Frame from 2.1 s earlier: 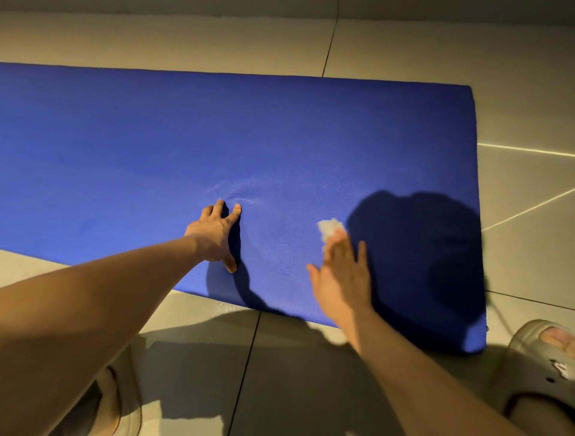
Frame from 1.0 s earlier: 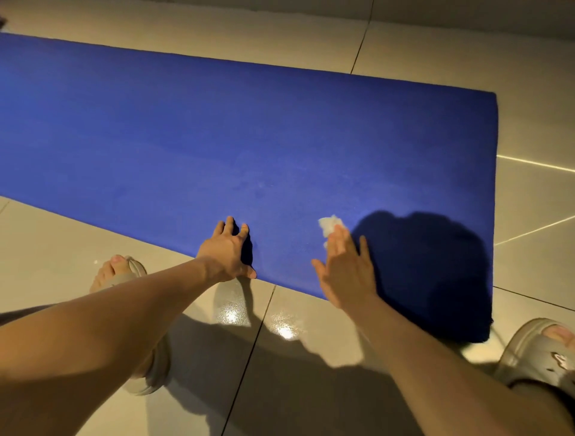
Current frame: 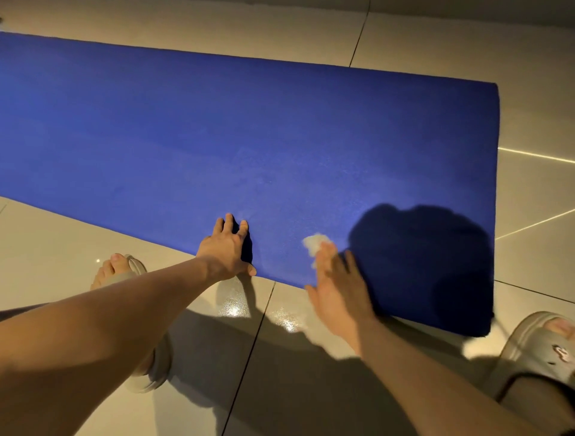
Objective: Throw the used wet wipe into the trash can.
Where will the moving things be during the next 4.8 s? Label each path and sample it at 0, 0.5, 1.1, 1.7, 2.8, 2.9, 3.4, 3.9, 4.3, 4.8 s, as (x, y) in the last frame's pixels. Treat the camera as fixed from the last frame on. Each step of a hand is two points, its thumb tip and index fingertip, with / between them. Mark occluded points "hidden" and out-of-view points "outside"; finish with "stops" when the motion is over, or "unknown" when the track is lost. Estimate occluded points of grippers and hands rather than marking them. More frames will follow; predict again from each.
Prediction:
crumpled white wet wipe: (316, 245) (296, 263) (288, 268) (290, 264) (299, 273) (281, 275) (300, 264) (294, 262) (296, 267) (235, 251)
left hand: (256, 269)/(244, 216) (256, 271)/(243, 218) (256, 273)/(244, 219) (256, 272)/(243, 220) (233, 259)/(235, 237) (233, 259)/(235, 238) (228, 253)/(235, 241) (207, 253)/(237, 227) (206, 260)/(239, 226) (202, 240)/(219, 188)
right hand: (313, 290)/(324, 261) (312, 283)/(296, 261) (294, 274)/(288, 263) (298, 273)/(293, 265) (300, 277)/(306, 279) (287, 282)/(288, 281) (304, 265)/(308, 267) (300, 273)/(295, 276) (301, 270)/(303, 282) (235, 252)/(232, 257)

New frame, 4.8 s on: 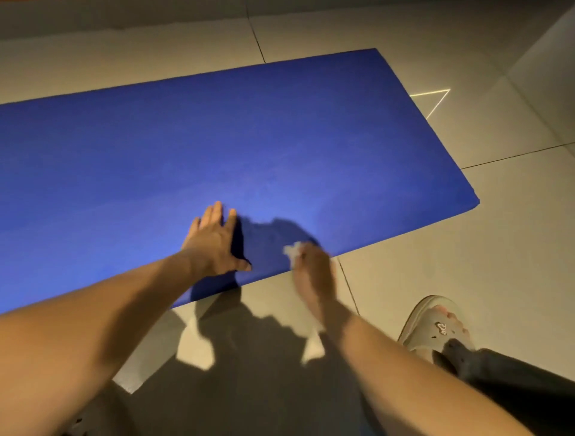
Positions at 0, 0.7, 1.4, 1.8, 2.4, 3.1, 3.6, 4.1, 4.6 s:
crumpled white wet wipe: (293, 252) (296, 253) (303, 240) (335, 222) (299, 221) (279, 219) (275, 217) (267, 213) (258, 205)
left hand: (251, 264)/(232, 209) (245, 269)/(224, 211) (244, 270)/(224, 212) (245, 269)/(224, 212) (245, 267)/(224, 211) (247, 267)/(225, 210) (235, 259)/(225, 215) (226, 256)/(217, 190) (227, 256)/(218, 189)
right hand: (295, 252)/(293, 259) (305, 250)/(310, 262) (310, 245)/(309, 250) (343, 230)/(342, 230) (308, 235)/(306, 229) (292, 228)/(288, 221) (288, 224)/(282, 222) (280, 221)/(271, 217) (269, 216)/(262, 212)

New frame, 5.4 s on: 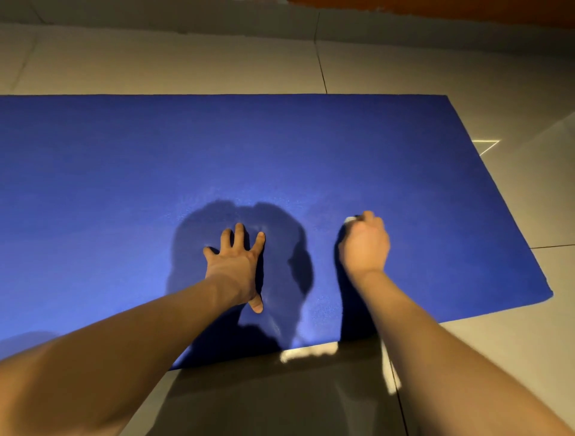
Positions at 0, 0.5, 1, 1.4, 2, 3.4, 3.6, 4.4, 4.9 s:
crumpled white wet wipe: (351, 221) (340, 199) (336, 181) (341, 222) (280, 226) (246, 255) (309, 250) (305, 265) (289, 269)
left hand: (261, 309)/(262, 228) (261, 308)/(262, 227) (260, 307)/(262, 226) (261, 308)/(263, 226) (209, 305)/(189, 226) (206, 309)/(187, 227) (205, 310)/(186, 228) (199, 310)/(181, 261) (181, 357)/(183, 279)
right hand: (355, 244)/(348, 242) (345, 241)/(344, 236) (314, 196)/(326, 181) (309, 234)/(333, 225) (245, 248)/(268, 234) (233, 289)/(237, 258) (276, 270)/(296, 250) (277, 284)/(297, 264) (260, 285)/(278, 274)

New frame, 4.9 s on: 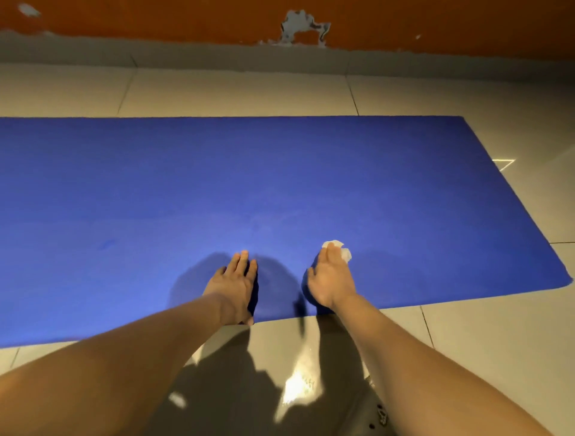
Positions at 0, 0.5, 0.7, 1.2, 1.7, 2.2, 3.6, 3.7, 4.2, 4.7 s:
crumpled white wet wipe: (337, 251) (355, 256) (283, 259) (286, 269) (287, 276) (287, 278) (299, 283) (278, 286) (342, 269) (362, 282)
right hand: (317, 258)/(326, 256) (316, 261)/(344, 257) (260, 284)/(272, 259) (264, 300)/(276, 269) (261, 306)/(278, 276) (263, 304)/(276, 280) (302, 295)/(299, 292) (282, 301)/(279, 298) (341, 280)/(337, 277) (358, 296)/(361, 292)

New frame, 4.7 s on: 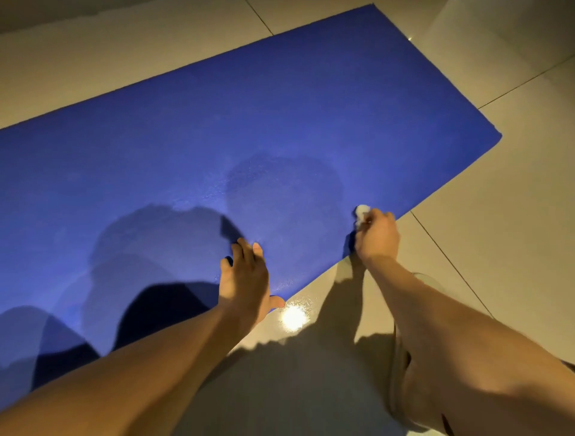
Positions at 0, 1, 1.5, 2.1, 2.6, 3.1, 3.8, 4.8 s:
crumpled white wet wipe: (362, 215) (347, 242) (305, 258) (300, 260) (293, 261) (281, 244) (249, 247) (283, 212)
left hand: (288, 296)/(252, 237) (276, 304)/(255, 237) (246, 321)/(245, 252) (203, 334)/(185, 254) stops
right hand: (364, 228)/(364, 224) (349, 240)/(349, 253) (309, 272)/(305, 271) (305, 274)/(302, 274) (300, 275)/(295, 268) (287, 259)/(282, 254) (250, 265)/(246, 260) (277, 223)/(281, 224)

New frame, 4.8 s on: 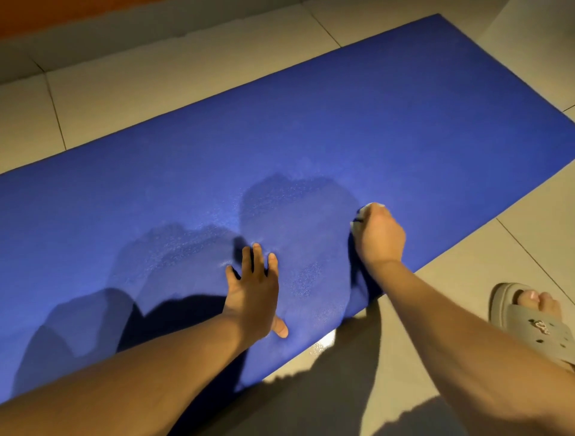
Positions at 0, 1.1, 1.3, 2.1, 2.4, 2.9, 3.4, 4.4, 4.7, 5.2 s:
crumpled white wet wipe: (366, 212) (357, 204) (349, 213) (273, 261) (348, 212) (330, 202) (318, 199) (329, 184) (254, 215) (251, 239)
left hand: (288, 329)/(268, 251) (247, 311)/(240, 230) stops
right hand: (359, 224)/(363, 225) (358, 208)/(361, 209) (349, 214)/(356, 218) (278, 262)/(282, 263) (356, 218)/(356, 224) (335, 201)/(340, 203) (325, 196)/(328, 199) (333, 187)/(338, 186) (259, 216)/(264, 215) (264, 247)/(258, 244)

